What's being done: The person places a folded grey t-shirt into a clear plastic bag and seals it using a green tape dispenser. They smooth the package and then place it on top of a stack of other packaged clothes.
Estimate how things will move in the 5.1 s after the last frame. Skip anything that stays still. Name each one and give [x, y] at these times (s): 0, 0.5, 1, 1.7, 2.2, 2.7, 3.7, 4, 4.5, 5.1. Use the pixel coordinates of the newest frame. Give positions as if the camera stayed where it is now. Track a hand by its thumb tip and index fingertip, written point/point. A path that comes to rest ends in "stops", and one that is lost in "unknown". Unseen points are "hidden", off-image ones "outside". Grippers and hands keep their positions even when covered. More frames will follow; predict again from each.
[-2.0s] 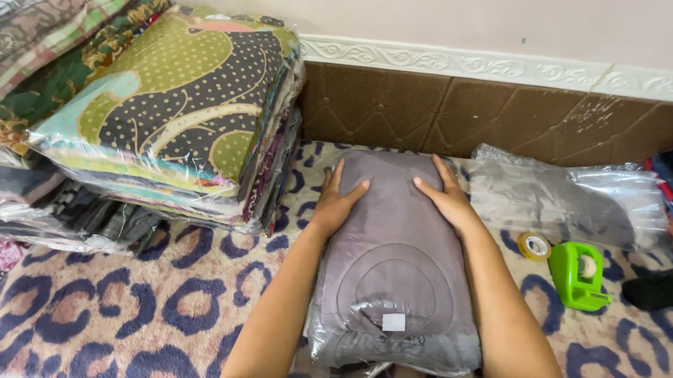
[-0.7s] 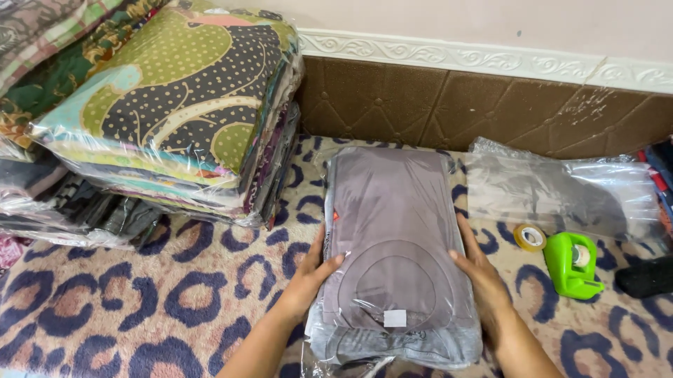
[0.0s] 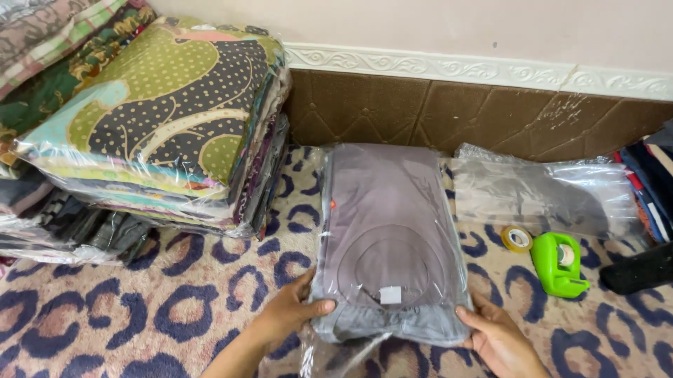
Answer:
folded grey t-shirts in clear plastic bag: [388, 242] [389, 204] stops
left hand: [335, 303]/[318, 267] [296, 288]/[290, 244] [342, 291]/[352, 289] [341, 288]/[332, 287] [346, 290]/[336, 292] [325, 281]/[316, 286] [349, 303]/[350, 288] [344, 281]/[330, 286] [340, 276]/[323, 278] [341, 289]/[331, 285]
right hand: [458, 308]/[452, 283] [461, 272]/[463, 246] [378, 298]/[372, 285] [366, 290]/[365, 291] [362, 295]/[365, 284] [363, 288]/[368, 288] [356, 293]/[371, 294] [358, 294]/[367, 285] [354, 290]/[364, 288] [348, 291]/[355, 282]

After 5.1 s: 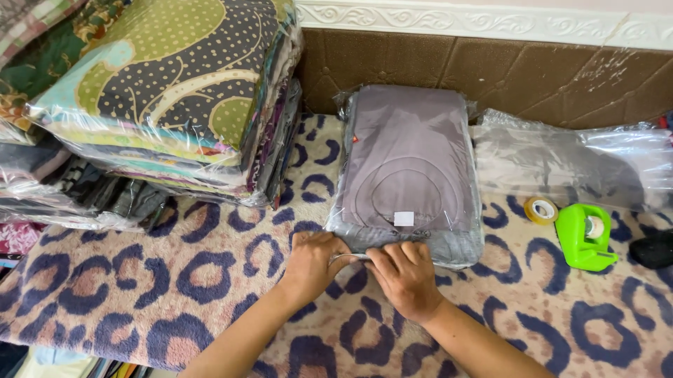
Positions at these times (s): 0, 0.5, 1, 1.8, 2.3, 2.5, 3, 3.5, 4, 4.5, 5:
left hand: [357, 259]/[346, 256] [352, 248]/[323, 260] [331, 255]/[342, 251] [334, 254]/[332, 258] [351, 272]/[348, 277] [350, 274]/[346, 281] [353, 279]/[350, 297] [346, 273]/[367, 259] [360, 261]/[357, 263] [380, 267]/[375, 272] [373, 274]/[378, 273]
right hand: [364, 261]/[371, 252] [357, 254]/[365, 260] [362, 247]/[366, 261] [367, 255]/[374, 255] [356, 271]/[364, 284] [353, 270]/[350, 276] [346, 271]/[349, 283] [357, 281]/[354, 271] [375, 257]/[381, 268] [382, 243]/[398, 264] [399, 258]/[401, 276]

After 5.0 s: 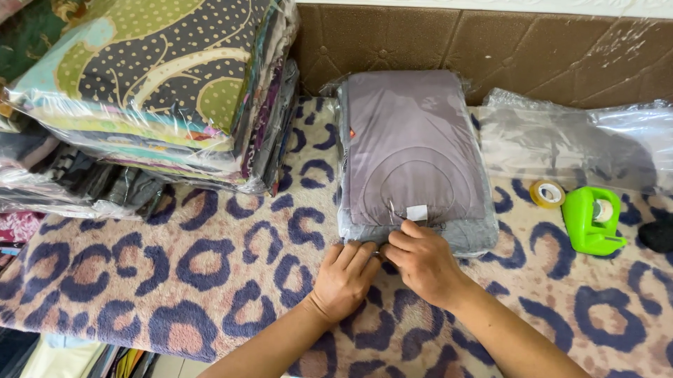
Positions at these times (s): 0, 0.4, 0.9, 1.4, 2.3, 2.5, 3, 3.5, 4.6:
right hand: [398, 243]/[400, 262] [401, 249]/[406, 268] [398, 259]/[390, 251] [396, 250]/[398, 261] [615, 231]/[621, 223] [644, 249]/[645, 244] [614, 239]/[612, 234] [611, 233]/[610, 234] [611, 254]/[610, 253]

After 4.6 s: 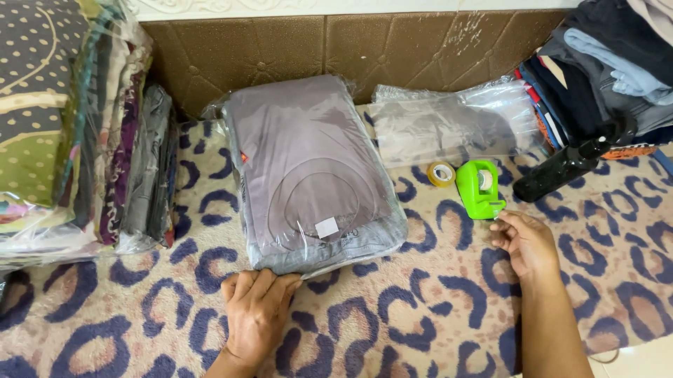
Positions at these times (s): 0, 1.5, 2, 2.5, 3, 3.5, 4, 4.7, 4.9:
left hand: [298, 278]/[294, 279] [292, 277]/[296, 281] [296, 277]/[298, 284] [298, 277]/[298, 283] [298, 285]/[298, 278] [293, 294]/[302, 285] [306, 290]/[305, 282] [295, 292]/[301, 279] [297, 293]/[300, 280]
right hand: [501, 214]/[500, 213] [323, 296]/[319, 290] [319, 291]/[316, 282] [314, 289]/[310, 275] [311, 285]/[309, 278] stops

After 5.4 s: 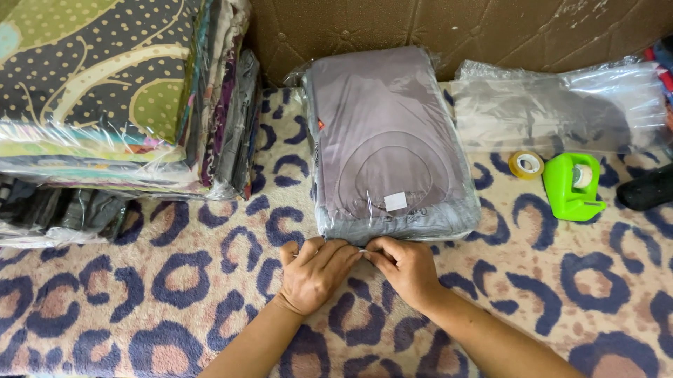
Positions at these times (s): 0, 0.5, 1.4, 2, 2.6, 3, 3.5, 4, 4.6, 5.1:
folded grey t-shirts in clear plastic bag: [385, 142] [385, 142] [385, 142] [386, 142] [384, 141] [386, 143] [383, 146] [382, 147] [380, 144] [352, 158]
left hand: [357, 252]/[355, 247] [362, 246]/[350, 247] [356, 253]/[355, 248] [339, 252]/[354, 243] [340, 252]/[351, 247] [350, 247]/[351, 246] [366, 259]/[355, 246] [356, 247]/[348, 238] [349, 238]/[307, 181] [318, 229]/[246, 192]
right hand: [364, 256]/[367, 249] [364, 256]/[368, 249] [363, 255]/[367, 251] [374, 248]/[367, 248] [377, 246]/[365, 243] [369, 249]/[367, 244] [418, 234]/[419, 221] [475, 204]/[483, 191] [450, 190]/[456, 167] [412, 236]/[414, 207]

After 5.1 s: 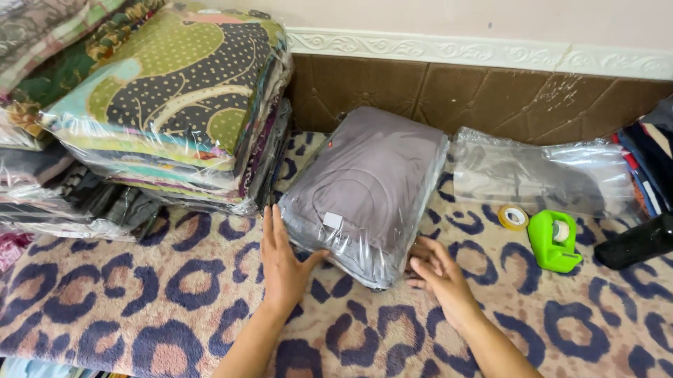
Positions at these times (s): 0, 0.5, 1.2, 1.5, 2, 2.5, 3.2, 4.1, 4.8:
folded grey t-shirts in clear plastic bag: [365, 192] [357, 199] [373, 227] [384, 260] [397, 257] [391, 224] [388, 184] [396, 187] [386, 189]
left hand: [329, 251]/[273, 208] [354, 275]/[313, 253] [285, 236]/[273, 221] [298, 188]/[297, 203] [313, 218]/[301, 211] [326, 198]/[324, 196] [346, 268]/[326, 219] [325, 268]/[322, 233] [469, 252]/[473, 247]
right hand: [412, 266]/[415, 242] [420, 141]/[439, 126] [462, 239]/[480, 249] unknown

